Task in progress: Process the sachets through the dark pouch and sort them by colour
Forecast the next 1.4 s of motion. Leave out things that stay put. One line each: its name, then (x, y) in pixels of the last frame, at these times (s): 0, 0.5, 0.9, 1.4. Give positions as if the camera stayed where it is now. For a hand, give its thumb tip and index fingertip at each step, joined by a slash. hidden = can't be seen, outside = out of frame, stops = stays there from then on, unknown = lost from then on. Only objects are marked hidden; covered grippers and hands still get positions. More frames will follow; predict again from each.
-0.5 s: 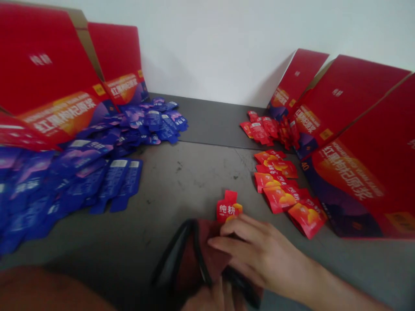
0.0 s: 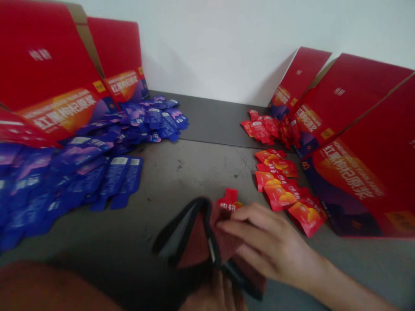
dark red cloth pouch with black trim: (209, 242) (249, 172) (260, 175) (259, 174)
red and orange sachet: (229, 206) (229, 206) (229, 206) (241, 233)
left hand: (230, 290)/(231, 279) (237, 287)/(232, 270) (234, 213)/(234, 192) (236, 213)/(227, 207)
right hand: (237, 240)/(222, 224) (266, 181)/(261, 165) (277, 185)/(273, 169) (275, 183)/(270, 168)

